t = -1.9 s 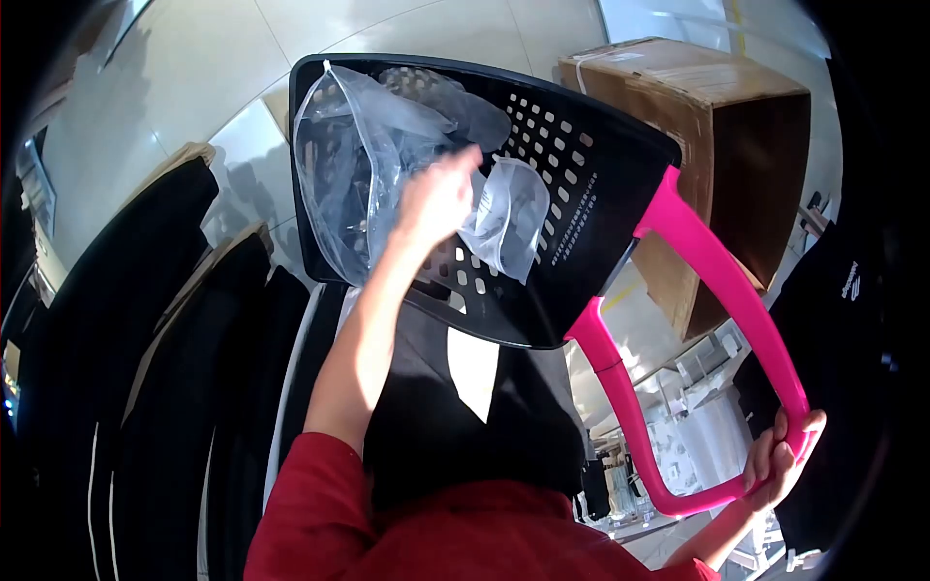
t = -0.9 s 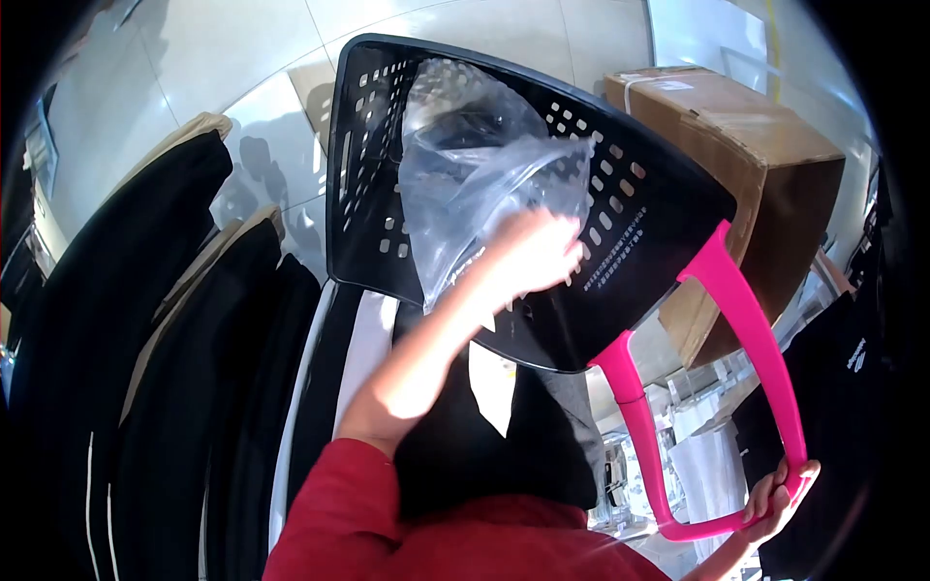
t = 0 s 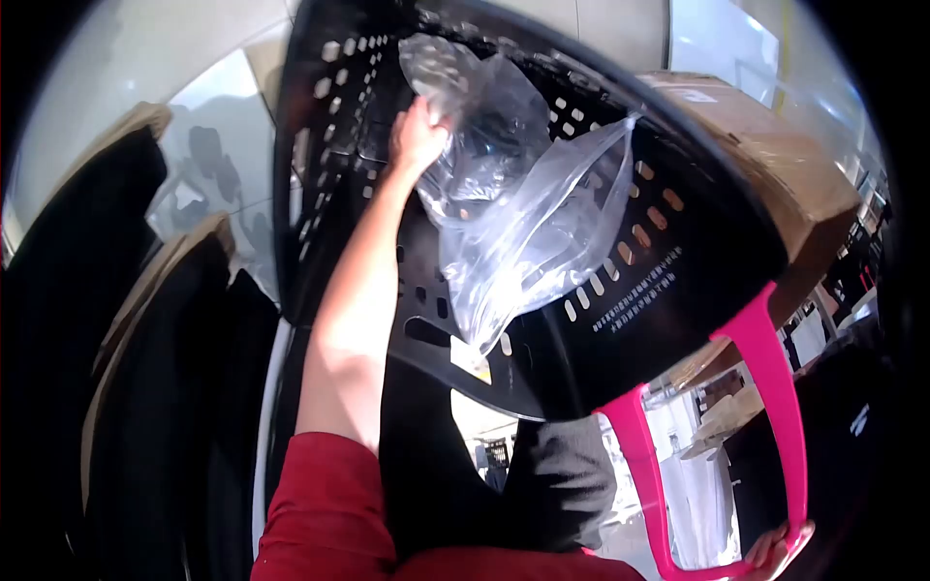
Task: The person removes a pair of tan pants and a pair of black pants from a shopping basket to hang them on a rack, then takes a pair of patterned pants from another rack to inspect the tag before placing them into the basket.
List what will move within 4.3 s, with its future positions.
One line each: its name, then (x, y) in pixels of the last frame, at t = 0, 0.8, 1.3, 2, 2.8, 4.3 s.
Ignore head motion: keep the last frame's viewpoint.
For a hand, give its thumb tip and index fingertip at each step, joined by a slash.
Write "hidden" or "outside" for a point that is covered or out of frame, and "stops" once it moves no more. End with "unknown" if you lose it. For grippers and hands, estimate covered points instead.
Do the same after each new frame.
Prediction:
tan drawstring pants: hidden (585, 558) outside outside hidden hidden
white translucent plastic bag: (436, 73) (578, 486) outside outside (552, 356) hidden
left hand: (449, 116)/(430, 104) outside/(429, 577) outside outside (330, 419)/(326, 398) unknown
right hand: (788, 544)/(801, 523) (632, 537)/(628, 512) (803, 516)/(809, 501) outside unknown

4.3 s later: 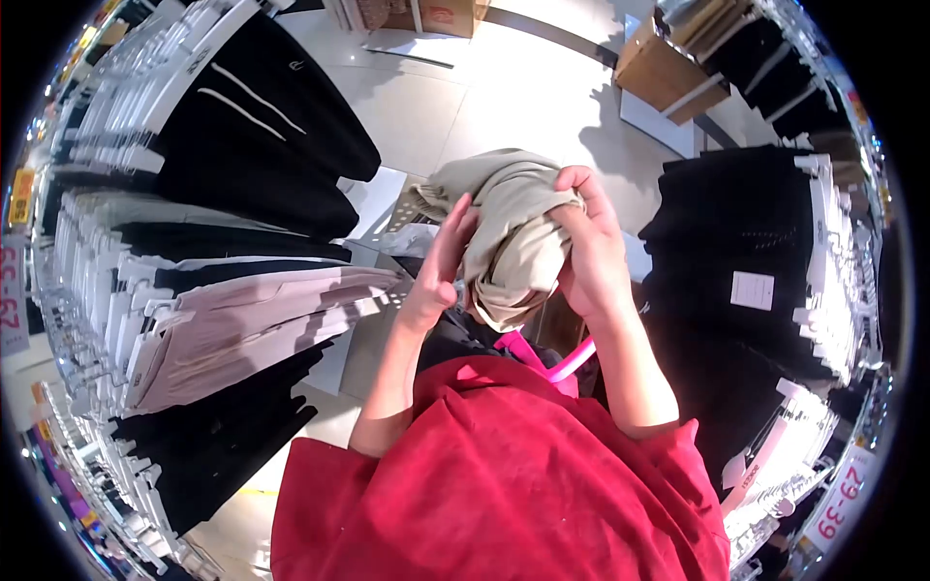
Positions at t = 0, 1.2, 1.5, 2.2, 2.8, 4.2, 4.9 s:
tan drawstring pants: (511, 232) (399, 208) (441, 174) (376, 118) (248, 140) (198, 188) (208, 175)
left hand: (450, 297)/(464, 197) (371, 186)/(391, 168) (346, 204)/(356, 186) (308, 143)/(302, 138) (184, 146)/(195, 157) (156, 181)/(171, 178) (159, 185)/(167, 179)
right hand: (552, 207)/(557, 187) (426, 215)/(388, 164) (443, 131)/(419, 126) (378, 102)/(373, 108) (313, 81)/(286, 86) (133, 168)/(135, 150) (126, 167)/(138, 148)

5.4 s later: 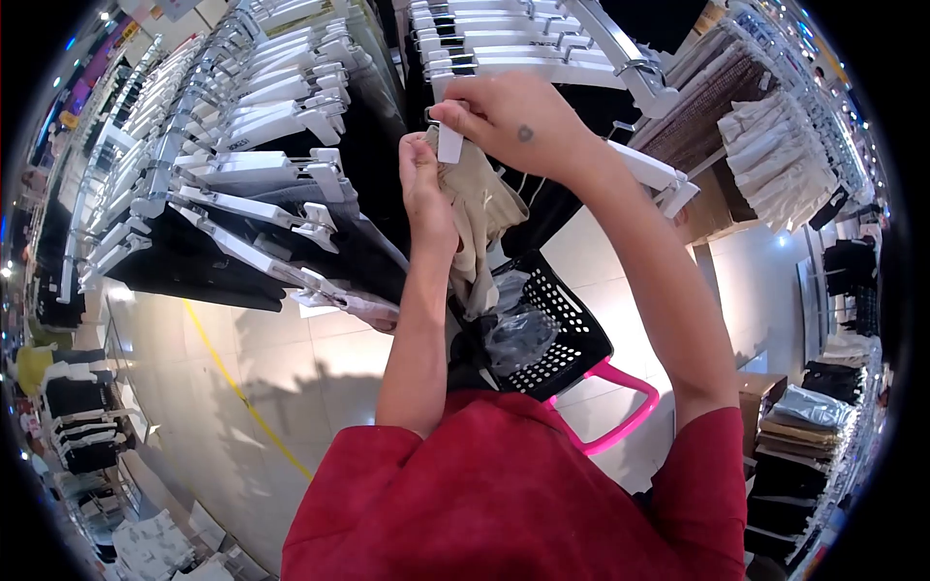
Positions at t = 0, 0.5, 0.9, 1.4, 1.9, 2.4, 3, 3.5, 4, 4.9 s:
tan drawstring pants: (480, 215) (452, 216) (454, 225) (502, 229) (503, 214) (554, 226) (562, 233) (555, 226) (547, 224) (515, 211)
white clip hanger: (567, 142) (577, 144) (577, 144) (577, 144) (577, 144) (568, 122) (584, 133) (579, 136) (586, 132) (610, 144)
left hand: (413, 138)/(437, 139) (400, 146)/(428, 133) (398, 144)/(420, 132) (414, 138)/(427, 132) (400, 141)/(401, 137) (715, 180)/(720, 156) (719, 186)/(732, 173) (718, 190)/(728, 175) (714, 201)/(723, 173) (493, 404)/(497, 394)
right hand: (446, 114)/(458, 106) (513, 218)/(526, 192) (554, 216)/(558, 218) (674, 212)/(681, 180) (669, 185)/(659, 171) (704, 197)/(691, 179) (703, 238)/(714, 199) (704, 218)/(705, 204) (705, 216)/(702, 201) (591, 441)/(590, 431)

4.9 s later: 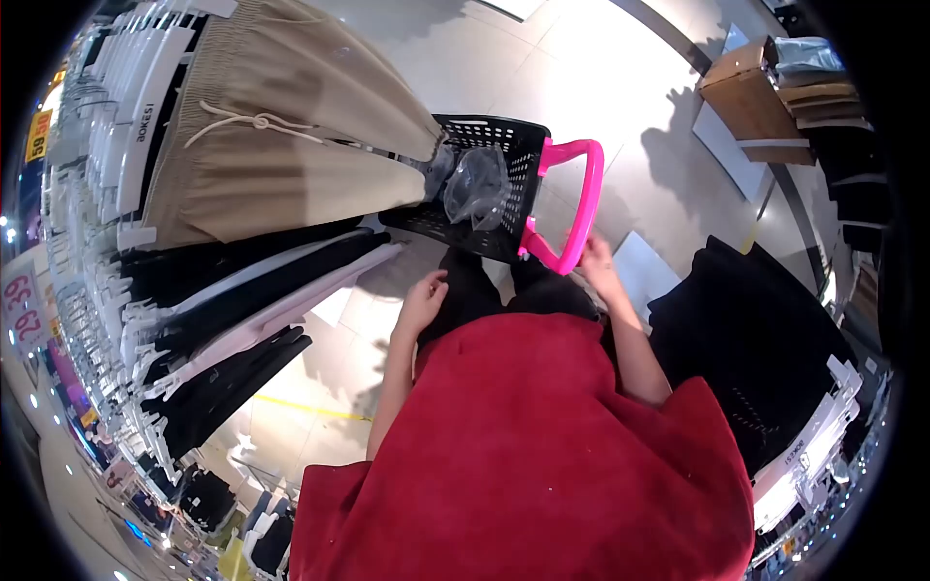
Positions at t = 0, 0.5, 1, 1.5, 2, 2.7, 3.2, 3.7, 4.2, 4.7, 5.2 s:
black drawstring pants: hidden hidden hidden hidden (477, 171) (496, 216) (476, 240) (421, 316) (447, 274) (652, 402) (704, 436)
clear plastic garment bag: hidden hidden (487, 165) (463, 191) (474, 175) (495, 221) (469, 236) (440, 260) (459, 246) (504, 243) (513, 213)
large empty clear plastic bag: (477, 186) (477, 186) (491, 194) (505, 194) (505, 194) hidden hidden hidden hidden hidden hidden
left hand: (445, 286)/(444, 272) (457, 205)/(459, 200) (467, 183)/(470, 179) (491, 200)/(491, 195) (453, 159)/(453, 161) (469, 179)/(471, 181) (378, 183)/(384, 178) (291, 292)/(334, 272) (323, 231)/(346, 229) (392, 218)/(393, 223) (448, 231)/(424, 208)
right hand: (573, 244)/(567, 233) (561, 255)/(568, 255) (557, 320)/(556, 331) (574, 343)/(576, 339) (560, 327)/(561, 336) (572, 369)/(579, 355) (635, 323)/(631, 320) (474, 347)/(459, 299) (492, 265)/(481, 243) (670, 461)/(674, 413) (707, 488)/(728, 447)

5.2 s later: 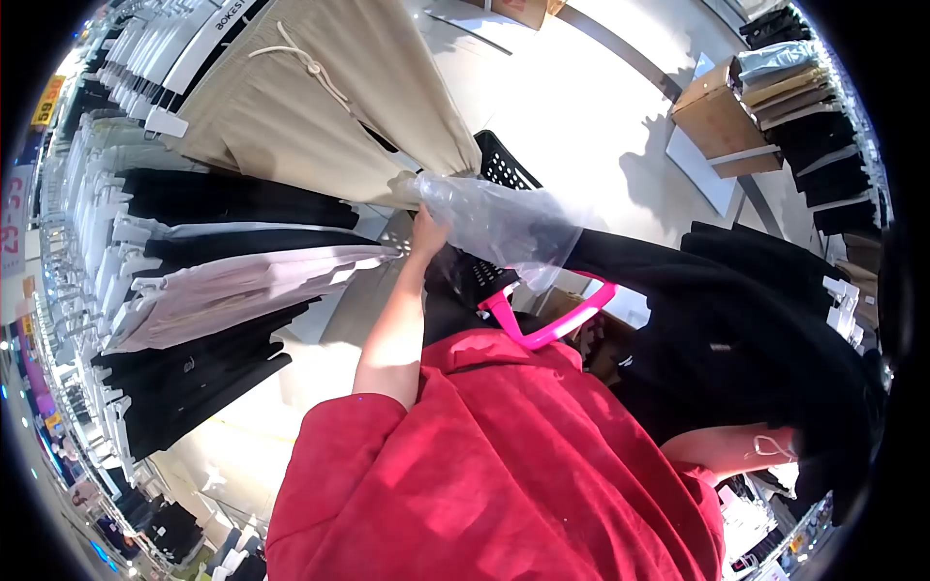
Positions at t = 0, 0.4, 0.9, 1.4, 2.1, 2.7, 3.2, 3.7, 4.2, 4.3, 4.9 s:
black drawstring pants: (741, 327) (768, 292) (697, 222) (421, 490) (250, 495) (203, 499) (172, 527) (186, 508) (169, 484) stops
clear plastic garment bag: (501, 225) (474, 203) (474, 203) (474, 203) hidden hidden hidden hidden hidden hidden hidden
left hand: (446, 221)/(423, 199) (540, 268)/(518, 213) (493, 224)/(490, 189) (371, 390)/(334, 352) (232, 516)/(237, 504) (181, 520)/(188, 514) (164, 543)/(172, 533) (177, 523)/(172, 511) (158, 496)/(158, 495) (151, 490)/(151, 483) (149, 478)/(149, 474)
right hand: (763, 377)/(767, 331) (771, 361)/(775, 315) (746, 323)/(735, 275) (359, 456)/(345, 405) (234, 463)/(242, 455) (207, 451)/(183, 443) (175, 479)/(158, 475) (177, 474)/(175, 470) (154, 450)/(151, 448) (150, 447)/(148, 444) (135, 484)/(128, 475)

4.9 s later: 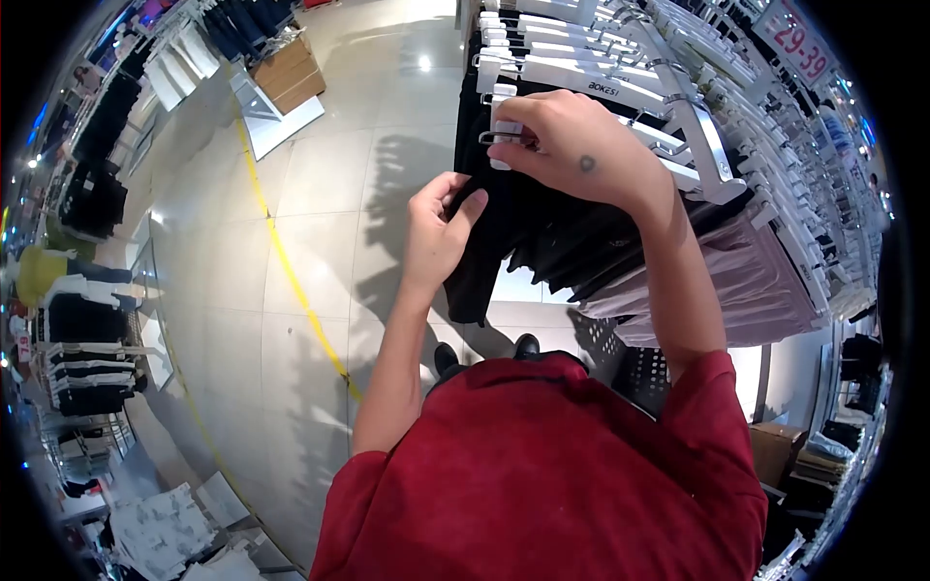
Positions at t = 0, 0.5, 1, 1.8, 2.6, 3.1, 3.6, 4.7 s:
black drawstring pants: (487, 247) (481, 251) (486, 255) (520, 246) (531, 241) (521, 237) (494, 245) (631, 247)
white clip hanger: (639, 163) (626, 167) (618, 173) (631, 182) (652, 190) (620, 193) stops
left hand: (482, 192)/(482, 189) (474, 195)/(470, 189) (481, 195)/(476, 192) (474, 180)/(494, 182) (477, 193)/(491, 188) (469, 189)/(478, 172) (462, 188)/(474, 177) (485, 162)/(493, 156)
right hand: (504, 154)/(513, 129) (511, 155)/(512, 130) (503, 157)/(511, 134) (559, 199)/(565, 146) (510, 165)/(546, 163) (568, 249)/(566, 228) (526, 254)/(526, 241) (707, 247)/(709, 228)

